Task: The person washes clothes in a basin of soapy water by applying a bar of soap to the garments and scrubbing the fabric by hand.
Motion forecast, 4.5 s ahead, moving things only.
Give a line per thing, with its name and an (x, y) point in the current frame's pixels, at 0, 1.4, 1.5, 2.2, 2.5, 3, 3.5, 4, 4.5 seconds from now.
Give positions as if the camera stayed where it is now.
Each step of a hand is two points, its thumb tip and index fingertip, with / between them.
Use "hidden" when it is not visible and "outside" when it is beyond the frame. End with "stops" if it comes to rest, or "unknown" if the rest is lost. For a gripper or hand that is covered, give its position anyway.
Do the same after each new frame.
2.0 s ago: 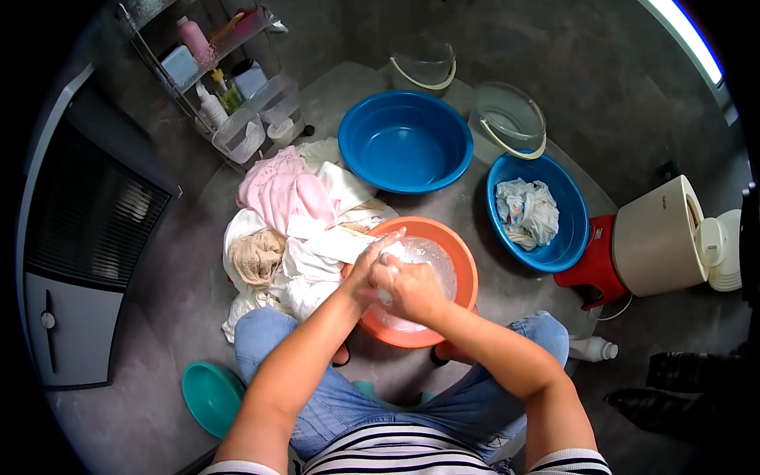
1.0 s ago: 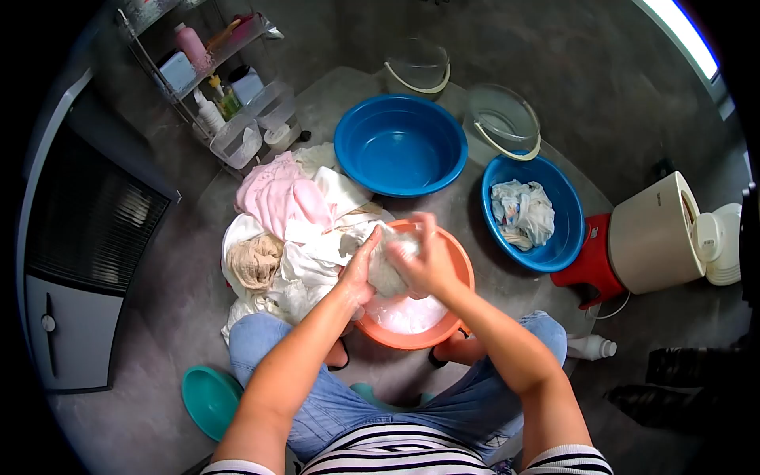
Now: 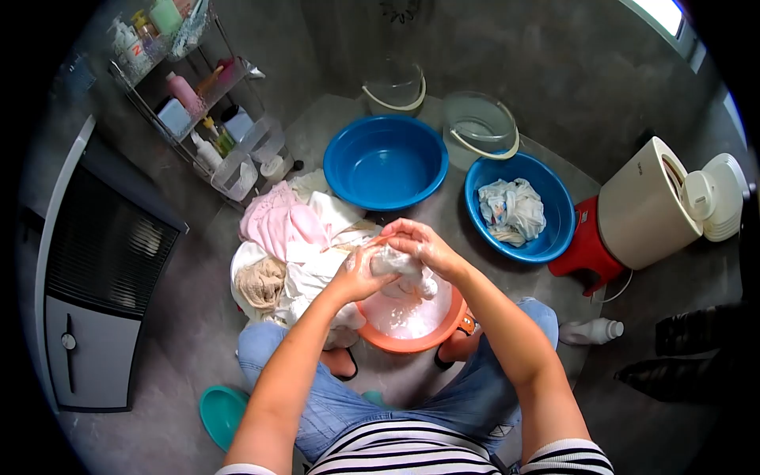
wet white garment: (401, 271) (378, 284) (382, 285) (383, 271) (382, 277) (383, 278) (383, 286) (384, 270) (393, 277)
left hand: (395, 275)/(391, 247) (364, 264)/(379, 263) (369, 264)/(381, 262) (361, 257)/(364, 249) (358, 253)/(379, 259) (365, 257)/(365, 255) (366, 265)/(378, 263) (378, 275)/(377, 259) (365, 257)/(378, 266)
right hand: (390, 241)/(384, 237) (381, 274)/(384, 265) (382, 262)/(389, 258) (392, 261)/(393, 242) (356, 304)/(356, 288) (385, 261)/(382, 251) (373, 268)/(382, 268) (386, 275)/(388, 253) (366, 311)/(355, 299)

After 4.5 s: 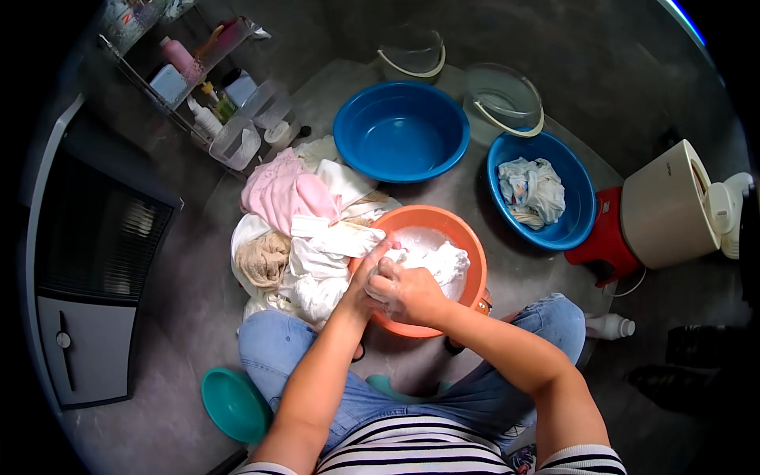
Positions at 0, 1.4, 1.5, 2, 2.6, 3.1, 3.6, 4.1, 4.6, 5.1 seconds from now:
wet white garment: (416, 264) (401, 273) (404, 271) (401, 257) (396, 266) (405, 265) (398, 262) (402, 268) (402, 262) (406, 275)
left hand: (383, 239)/(398, 248) (387, 243)/(405, 240) (400, 248)/(409, 244) (389, 253)/(391, 231) (378, 247)/(390, 247) (408, 261)/(410, 255) (384, 242)/(401, 246) (416, 255)/(417, 249) (382, 242)/(392, 237) (398, 256)/(406, 247)
right hand: (384, 303)/(374, 290) (402, 256)/(404, 246) (404, 244)/(408, 237) (413, 268)/(408, 245) (376, 286)/(384, 275) (417, 227)/(416, 222) (381, 294)/(382, 280) (402, 231)/(401, 240) (420, 231)/(416, 240) (415, 241)/(420, 241)

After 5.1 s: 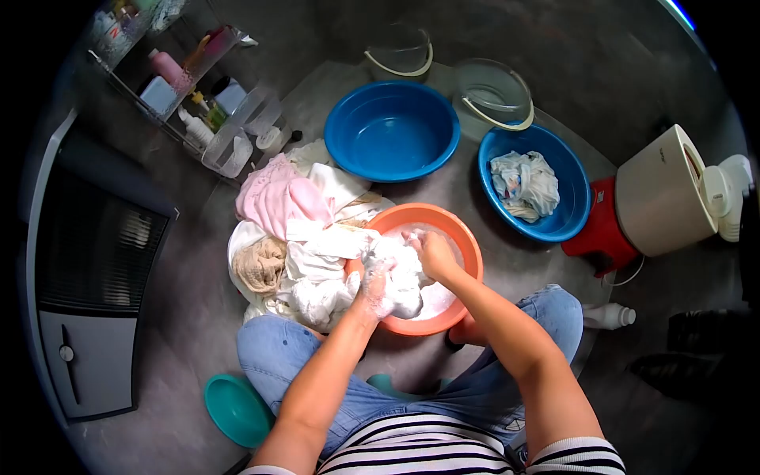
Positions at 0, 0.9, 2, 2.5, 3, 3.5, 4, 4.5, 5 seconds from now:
wet white garment: (400, 273) (392, 254) (390, 262) (398, 262) (403, 266) (382, 267) (404, 267) (393, 258) (392, 273)
left hand: (391, 255)/(399, 246) (377, 246)/(381, 230) (357, 244)/(381, 232) (371, 247)/(384, 250) (378, 246)/(396, 240) (378, 248)/(395, 244) (383, 258)/(387, 246) (361, 239)/(373, 230) (391, 253)/(401, 249)
right hand: (408, 239)/(412, 239) (412, 231)/(405, 238) (413, 239)/(407, 249) (375, 307)/(370, 284) (397, 239)/(394, 236) (376, 288)/(375, 265) (419, 225)/(433, 231) (414, 266)/(413, 246) (388, 266)/(393, 259)

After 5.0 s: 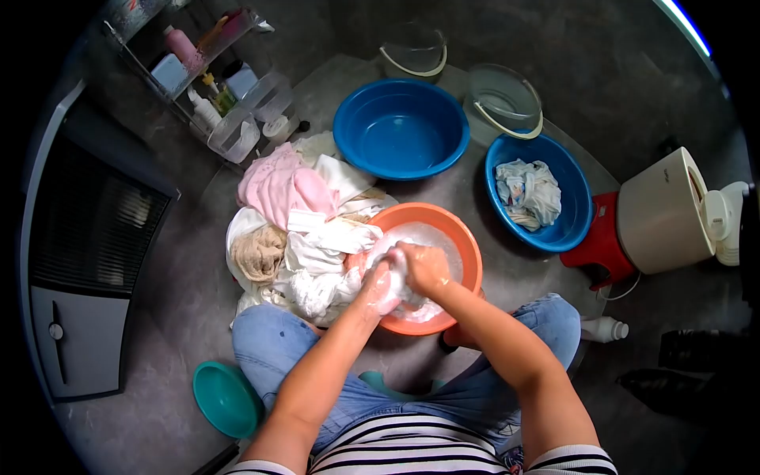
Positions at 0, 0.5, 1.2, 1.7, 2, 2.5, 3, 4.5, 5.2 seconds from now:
wet white garment: (395, 271) (427, 260) (414, 254) (409, 251) (414, 236) (411, 262) (425, 253) (402, 257) (411, 256)
left hand: (395, 251)/(406, 248) (408, 263)/(405, 246) (410, 251)/(404, 237) (381, 214)/(372, 240) (393, 220)/(396, 219) (401, 219)/(414, 223) (417, 245)/(409, 226) (386, 209)/(398, 213) (417, 229)/(413, 228)
right hand: (393, 263)/(397, 256) (416, 244)/(423, 233) (443, 249)/(436, 238) (441, 222)/(443, 228) (448, 197)/(445, 201) (409, 215)/(417, 221) (439, 208)/(425, 207) (389, 254)/(403, 242) (419, 214)/(416, 220)

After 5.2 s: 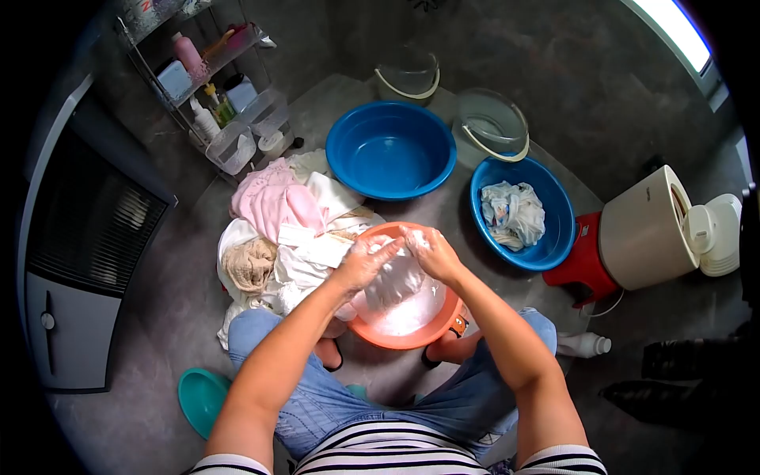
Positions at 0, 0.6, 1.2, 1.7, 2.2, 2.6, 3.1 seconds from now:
wet white garment: (394, 271) (383, 283) (390, 268) (383, 262) (384, 272) (395, 275) (387, 271)
left hand: (400, 246)/(397, 245) (381, 241)/(392, 246) (381, 255)/(375, 243) (363, 223)/(366, 218) (368, 226)/(384, 241) (405, 255)/(389, 249) (380, 228)/(395, 239)
right hand: (403, 231)/(400, 238) (379, 255)/(380, 249) (417, 224)/(415, 227) (398, 255)/(410, 243) (381, 248)/(388, 246) (401, 224)/(402, 234) (382, 237)/(393, 245)

